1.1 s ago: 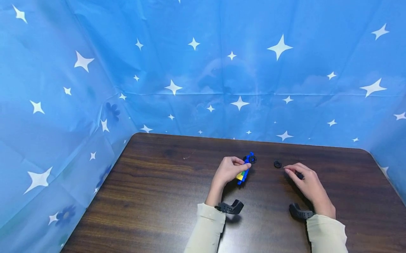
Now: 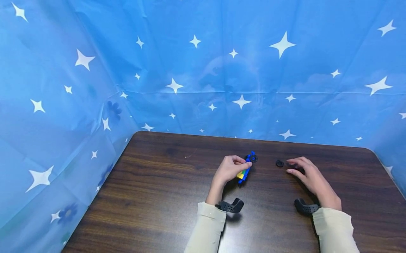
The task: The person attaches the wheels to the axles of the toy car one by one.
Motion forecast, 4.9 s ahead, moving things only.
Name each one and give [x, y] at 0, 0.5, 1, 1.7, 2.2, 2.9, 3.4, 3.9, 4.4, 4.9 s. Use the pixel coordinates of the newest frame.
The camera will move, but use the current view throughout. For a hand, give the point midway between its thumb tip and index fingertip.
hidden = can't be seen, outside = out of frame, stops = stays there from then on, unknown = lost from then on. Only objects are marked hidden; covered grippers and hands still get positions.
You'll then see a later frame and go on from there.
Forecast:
black wheel pair on axle: [289, 167] [289, 167] [289, 167] [286, 164] [287, 164] [286, 166] [283, 169] [278, 172] [270, 174] [263, 176]
right hand: [278, 162] [276, 161] [274, 160] [270, 160] [271, 161] [269, 162] [266, 164] [262, 167] [254, 170] [247, 172]

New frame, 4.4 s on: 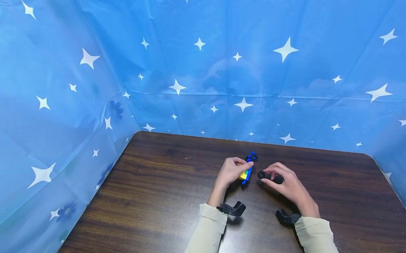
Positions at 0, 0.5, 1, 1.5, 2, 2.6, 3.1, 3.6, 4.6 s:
black wheel pair on axle: [270, 177] [263, 178] [259, 179] [257, 179] [256, 179] [256, 178] [255, 179] [252, 181] [244, 181]
right hand: [254, 173] [248, 174] [245, 175] [244, 175] [242, 175] [242, 175] [242, 175] [239, 175] [268, 167]

